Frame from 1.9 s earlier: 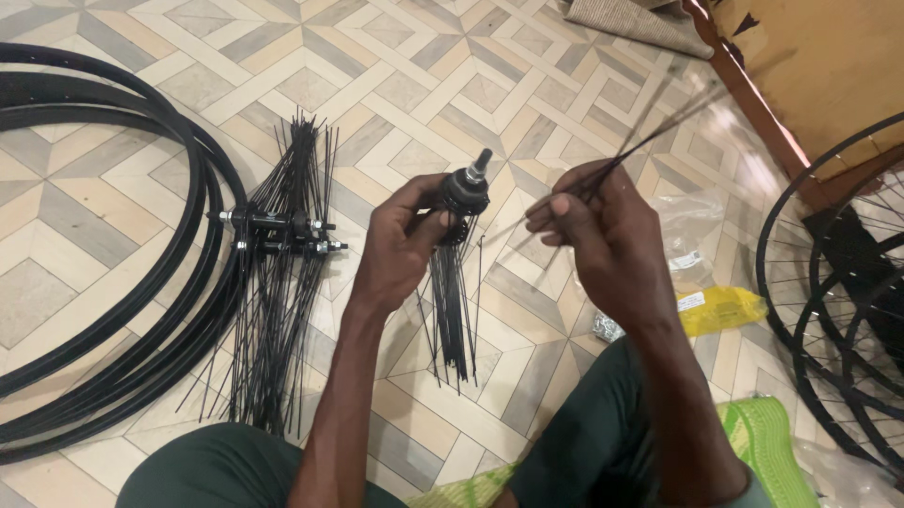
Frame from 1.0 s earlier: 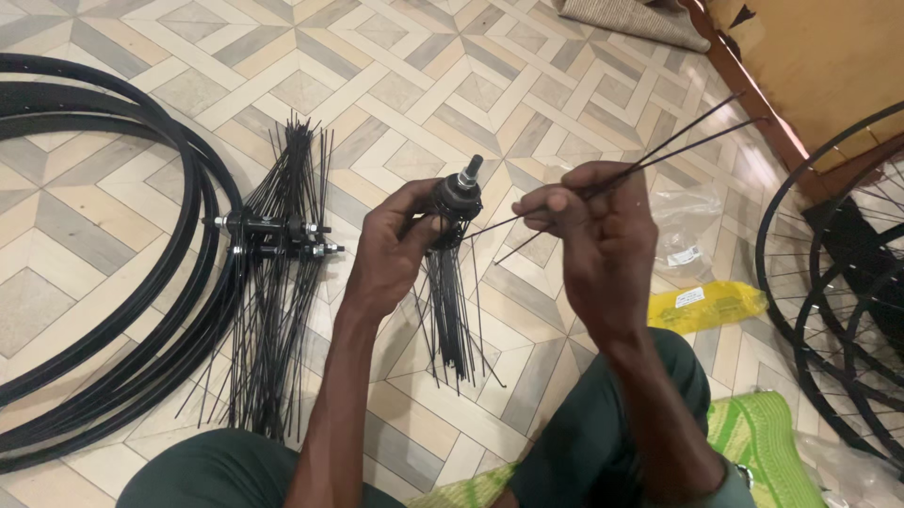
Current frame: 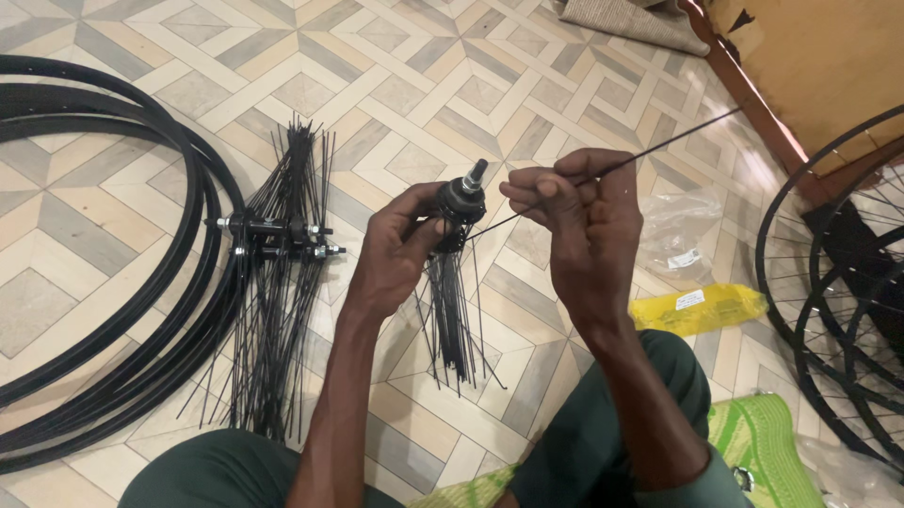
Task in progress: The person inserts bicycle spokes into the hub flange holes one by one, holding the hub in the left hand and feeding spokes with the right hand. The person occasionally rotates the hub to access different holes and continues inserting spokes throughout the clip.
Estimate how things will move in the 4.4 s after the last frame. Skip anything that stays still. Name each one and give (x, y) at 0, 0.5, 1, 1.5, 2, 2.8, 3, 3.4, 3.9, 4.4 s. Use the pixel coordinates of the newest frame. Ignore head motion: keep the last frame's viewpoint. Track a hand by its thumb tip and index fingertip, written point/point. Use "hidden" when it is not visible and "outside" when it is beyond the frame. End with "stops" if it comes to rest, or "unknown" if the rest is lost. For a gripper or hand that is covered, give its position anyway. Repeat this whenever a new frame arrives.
black bicycle hub with silver axle: (460, 202) (459, 201) (455, 198) (451, 198) (459, 205) (469, 212) (472, 215) (487, 222) (457, 215) (422, 190)
pair of black spokes: (600, 174) (490, 211) hidden hidden hidden hidden hidden hidden hidden hidden
single black spoke: (482, 351) (482, 351) (482, 351) (472, 348) (617, 238) (635, 188) (608, 169) hidden hidden hidden
left hand: (446, 224)/(459, 193) (444, 223)/(457, 189) (441, 224)/(452, 189) (438, 221)/(447, 188) (443, 225)/(457, 191) (450, 231)/(470, 200) (452, 233)/(473, 203) (460, 235)/(484, 201) (427, 211)/(445, 190) (437, 212)/(414, 179)
right hand: (553, 178)/(566, 166) (509, 235)/(517, 213) (486, 364)/(486, 342) (479, 364)/(474, 344) (666, 222)/(634, 227) (690, 152)/(674, 156) (587, 188)/(586, 169) (446, 306)/(461, 224) (509, 308)/(500, 295) (512, 267)/(528, 232)

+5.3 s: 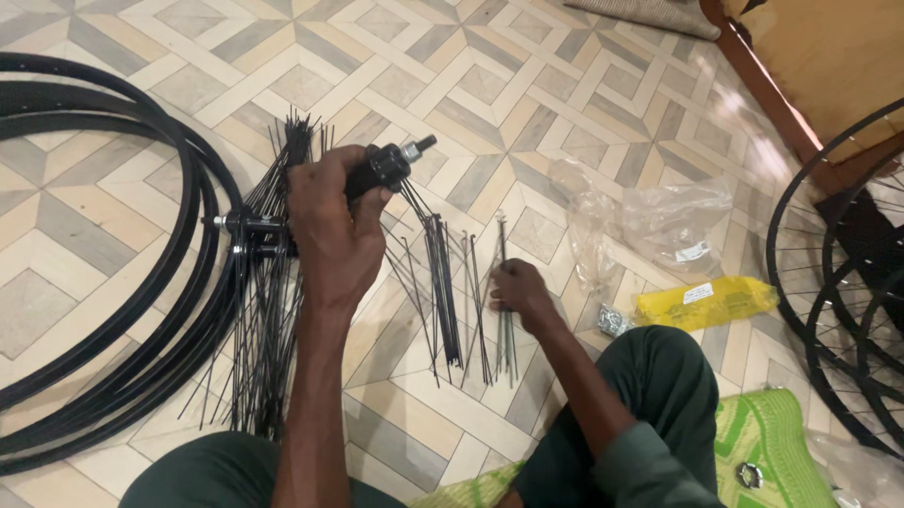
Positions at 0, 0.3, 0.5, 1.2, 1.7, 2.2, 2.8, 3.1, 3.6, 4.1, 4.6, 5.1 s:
black bicycle hub with silver axle: (381, 168) (395, 174) (398, 177) (405, 181) (399, 180) (403, 188) (446, 203) (450, 204) (419, 190) (400, 186) (408, 193) (424, 202)
small bunch of black spokes: (504, 299) (565, 272) (540, 286) (566, 283) (573, 290) (625, 260) (633, 160) (628, 161) (601, 243) (625, 263) (641, 275) (741, 183)
left hand: (382, 191)/(367, 155) (386, 197)/(382, 156) (391, 196)/(383, 157) (396, 202)/(396, 163) (398, 195)/(392, 159) (401, 199)/(408, 172) (437, 218)/(450, 192) (441, 221)/(454, 193) (415, 206)/(417, 180) (401, 204)/(399, 176) (406, 209)/(410, 180) (418, 219)/(424, 188)
right hand: (494, 271)/(494, 273) (557, 268)/(553, 257) (534, 269)/(533, 258) (570, 262)/(565, 258) (560, 286)/(560, 274) (614, 249)/(610, 237) (609, 154)/(626, 137) (597, 155)/(613, 140) (587, 233)/(598, 212) (616, 255)/(621, 245) (638, 265)/(645, 257) (697, 187)/(698, 179)

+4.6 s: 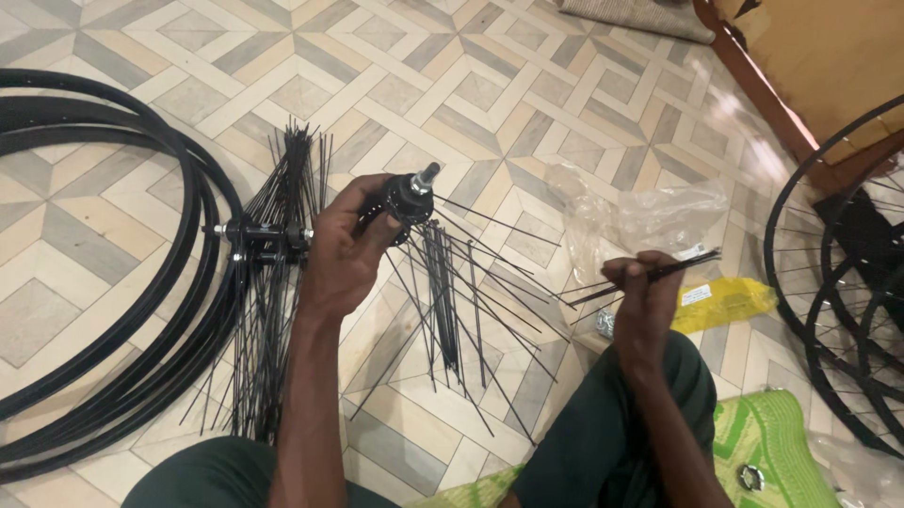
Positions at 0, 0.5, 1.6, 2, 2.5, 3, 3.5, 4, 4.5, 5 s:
black bicycle hub with silver axle: (405, 199) (422, 208) (449, 221) (447, 215) (451, 216) (458, 224) (453, 213) (457, 212) (462, 214) (458, 201)
small bunch of black spokes: (640, 278) (735, 185) (680, 131) (684, 126) (667, 139) (585, 173) (701, 128) (675, 147) (643, 156) (620, 178)
left hand: (403, 215)/(407, 187) (416, 225)/(421, 194) (441, 236)/(449, 210) (441, 230)/(444, 205) (443, 230)/(450, 205) (449, 240)/(450, 214) (441, 232)/(443, 204) (445, 230)/(443, 201) (450, 233)/(449, 206) (452, 224)/(444, 193)
right hand: (636, 268)/(643, 260) (691, 190)/(692, 182) (617, 150)/(613, 130) (643, 137)/(662, 122) (633, 146)/(646, 128) (574, 202)/(572, 192) (663, 124)/(675, 113) (640, 148)/(657, 141) (606, 172)/(595, 163) (577, 187)/(596, 176)

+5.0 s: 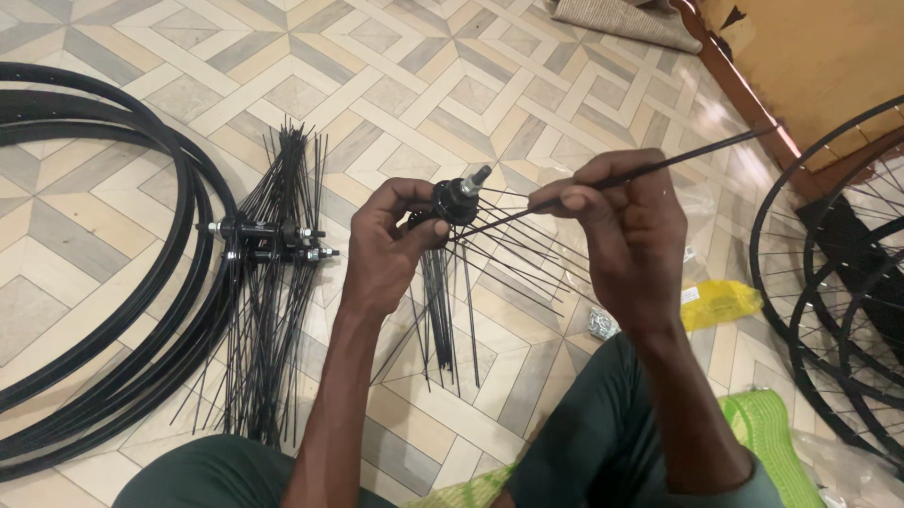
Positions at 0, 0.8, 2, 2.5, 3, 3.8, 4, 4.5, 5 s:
black bicycle hub with silver axle: (453, 202) (456, 201) (447, 195) (425, 182) (421, 185) (426, 193) (436, 197) (447, 199) (451, 203)
small bunch of black spokes: (613, 181) (595, 198) (542, 158) hidden hidden hidden hidden hidden hidden
single black spoke: (472, 313) (472, 313) (472, 313) (472, 313) (501, 300) (699, 172) (650, 173) (615, 183) (591, 188)
left hand: (446, 225)/(439, 194) (451, 225)/(442, 195) (442, 221)/(432, 190) (426, 208)/(396, 189) (417, 210)/(384, 197) (417, 213)/(393, 205) (424, 216)/(401, 208) (437, 215)/(412, 211) (441, 220)/(420, 215)
right hand: (571, 189)/(590, 178) (540, 212)/(551, 199) (508, 205)/(515, 179) (478, 324)/(486, 323) (508, 324)/(515, 296) (646, 179)/(664, 158) (566, 190)/(591, 177) (543, 198)/(562, 190) (517, 207)/(534, 198)

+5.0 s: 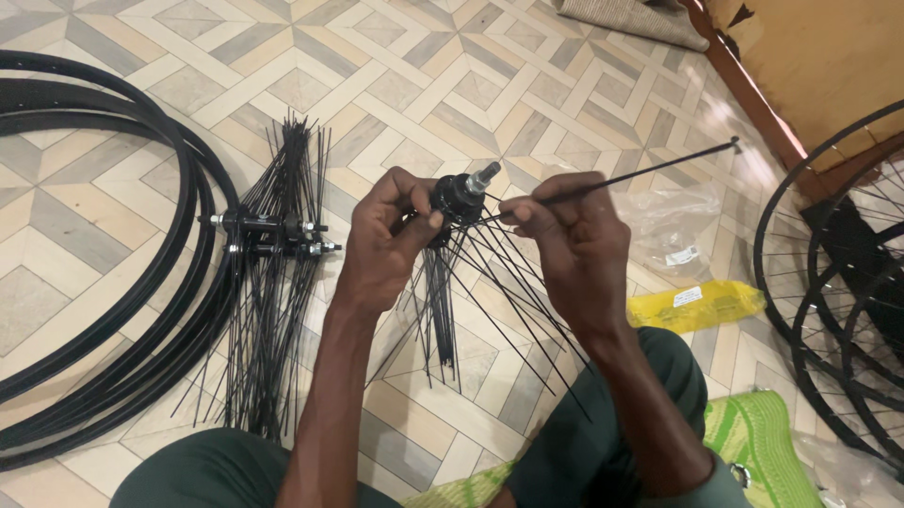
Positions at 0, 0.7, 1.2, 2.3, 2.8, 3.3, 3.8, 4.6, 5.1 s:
black bicycle hub with silver axle: (455, 199) (452, 201) (456, 205) (463, 204) (462, 202) (438, 181) (417, 169) (420, 176) (452, 198)
single black spoke: (600, 185) (563, 222) (645, 188) (600, 160) (614, 178) hidden hidden hidden hidden
left hand: (444, 216)/(424, 210) (439, 220)/(419, 213) (444, 219)/(423, 213) (450, 221)/(428, 214) (447, 219)/(424, 212) (433, 204)/(408, 194) (409, 190)/(392, 190) (412, 194)/(394, 192) (439, 215)/(419, 212)
right hand: (522, 204)/(539, 195) (558, 219)/(565, 212) (647, 176)/(679, 171) (503, 216)/(513, 203) (510, 218)/(523, 200) (514, 260)/(518, 253) (402, 361)/(397, 336) (542, 308)/(541, 294) (663, 184)/(682, 173)

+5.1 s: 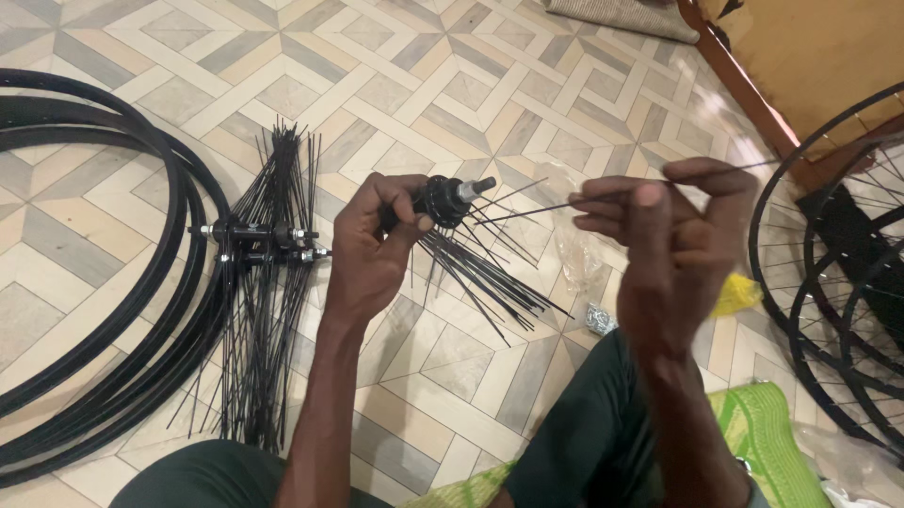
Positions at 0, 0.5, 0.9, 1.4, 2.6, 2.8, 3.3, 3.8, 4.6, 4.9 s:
black bicycle hub with silver axle: (442, 200) (456, 206) (460, 211) (459, 213) (472, 215) (470, 212) (490, 243) (483, 242) (481, 240) (444, 214)
single black spoke: (636, 189) (647, 171) (654, 183) hidden (657, 151) (555, 197) hidden hidden hidden hidden
left hand: (430, 217)/(410, 215) (441, 221)/(424, 221) (446, 223)/(431, 224) (438, 229)/(432, 227) (456, 227)/(439, 226) (455, 226)/(436, 223) (470, 254)/(453, 243) (458, 252)/(456, 224) (459, 252)/(453, 222) (429, 229)/(425, 202)
right hand: (650, 179)/(669, 167) (635, 175)/(649, 165) (652, 180)/(672, 169) (539, 240)/(532, 235) (569, 178)/(597, 157) (518, 231)/(550, 156) (590, 168)/(498, 188) (474, 268)/(471, 279) (477, 254)/(407, 283) (480, 331)/(448, 338)

